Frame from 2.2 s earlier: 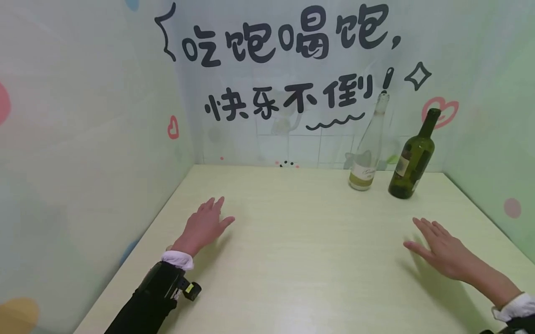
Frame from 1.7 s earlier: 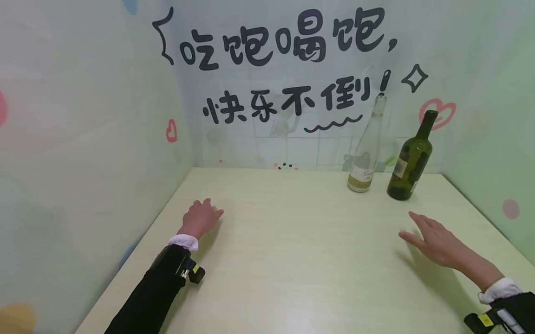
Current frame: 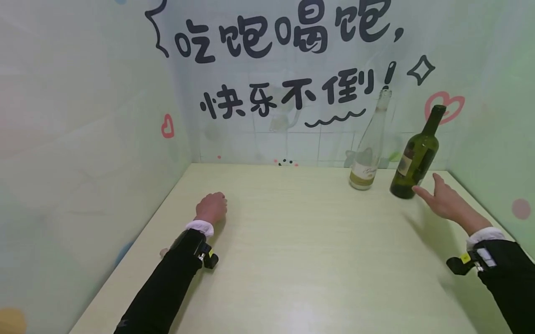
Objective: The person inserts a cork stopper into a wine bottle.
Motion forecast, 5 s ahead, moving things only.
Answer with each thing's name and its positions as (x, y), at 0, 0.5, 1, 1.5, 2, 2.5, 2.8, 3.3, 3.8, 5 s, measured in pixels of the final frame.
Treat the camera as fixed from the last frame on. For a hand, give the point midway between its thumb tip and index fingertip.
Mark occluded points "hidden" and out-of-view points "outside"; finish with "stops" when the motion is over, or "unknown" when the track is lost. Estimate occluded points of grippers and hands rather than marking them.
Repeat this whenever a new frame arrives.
green wine bottle: (416, 158) (416, 158) (416, 158) (416, 158) (416, 158) (415, 158) (413, 159) (412, 160) (402, 168) (371, 180)
cork stopper: hidden (238, 191) (265, 181) (301, 169) (334, 162) (355, 163) (360, 163) (360, 150) (351, 136) (323, 112)
left hand: (224, 201) (238, 190) (265, 178) (299, 168) (332, 162) (352, 165) (357, 164) (358, 152) (350, 138) (325, 118)
right hand: (417, 179) (423, 169) (424, 156) (427, 142) (426, 133) (417, 130) (412, 136) (410, 139) (399, 147) (366, 157)

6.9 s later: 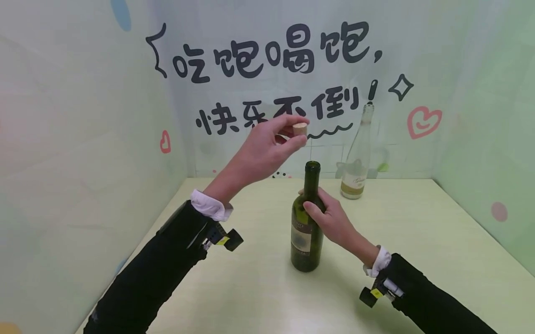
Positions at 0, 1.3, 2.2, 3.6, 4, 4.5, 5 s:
green wine bottle: (308, 224) (297, 243) stops
cork stopper: (300, 130) (307, 151) (301, 168) stops
left hand: (301, 133) (309, 153) (302, 168) stops
right hand: (298, 197) (286, 214) stops

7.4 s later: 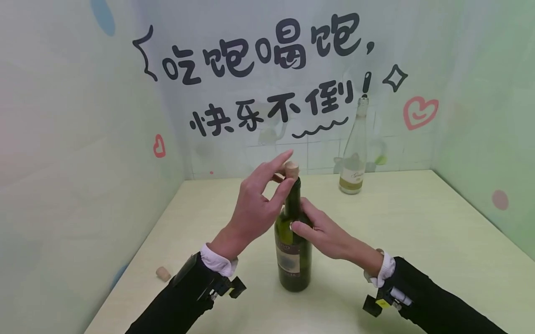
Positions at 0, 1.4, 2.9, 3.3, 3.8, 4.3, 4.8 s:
green wine bottle: (293, 240) (293, 238) (248, 221) (234, 218) (217, 212) (201, 206) (189, 202)
cork stopper: (292, 171) (291, 170) (238, 156) (220, 154) (201, 150) (182, 146) (167, 144)
left hand: (288, 168) (292, 224) (246, 208) (231, 205) (213, 199) (197, 193) (182, 188)
right hand: (284, 211) (341, 222) (419, 237) (438, 239) (447, 241) (461, 235) (467, 232)

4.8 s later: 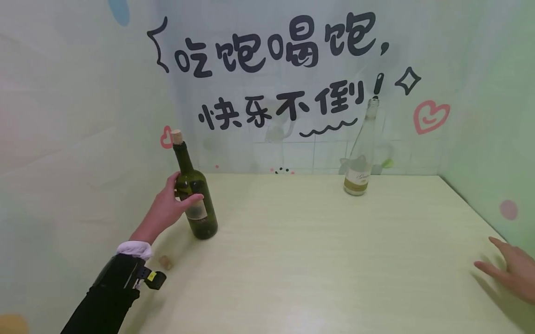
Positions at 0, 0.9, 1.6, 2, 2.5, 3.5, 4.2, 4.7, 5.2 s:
green wine bottle: (196, 195) (172, 190) stops
cork stopper: (176, 137) (150, 133) stops
cork stopper: (166, 263) (166, 263) (166, 263) (166, 263) (166, 263) hidden (170, 266) (179, 255) (200, 233)
left hand: (190, 182) (168, 177) (167, 176) (167, 181) (172, 216) unknown
right hand: (471, 240) (473, 240) (471, 241) (472, 241) (466, 237) (461, 231) (449, 218) (441, 215) (435, 211)

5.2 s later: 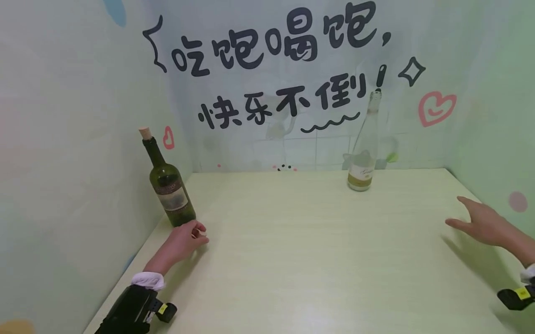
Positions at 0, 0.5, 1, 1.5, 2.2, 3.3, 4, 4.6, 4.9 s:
clear glass bottle: (364, 148) (364, 148) (364, 148) (364, 148) (364, 148) (364, 149) (358, 155) (346, 162) (338, 167)
cork stopper: (201, 234) (230, 222) (249, 211) (267, 190) (288, 164) (297, 143) (293, 139) (292, 135) (291, 134)
left hand: (205, 234) (233, 221) (252, 211) (270, 190) (290, 165) (298, 144) (295, 140) (294, 137) (293, 136)
right hand: (442, 206) (435, 198) (422, 183) (408, 163) (382, 143) (361, 118) (351, 125) (334, 135) (325, 141)

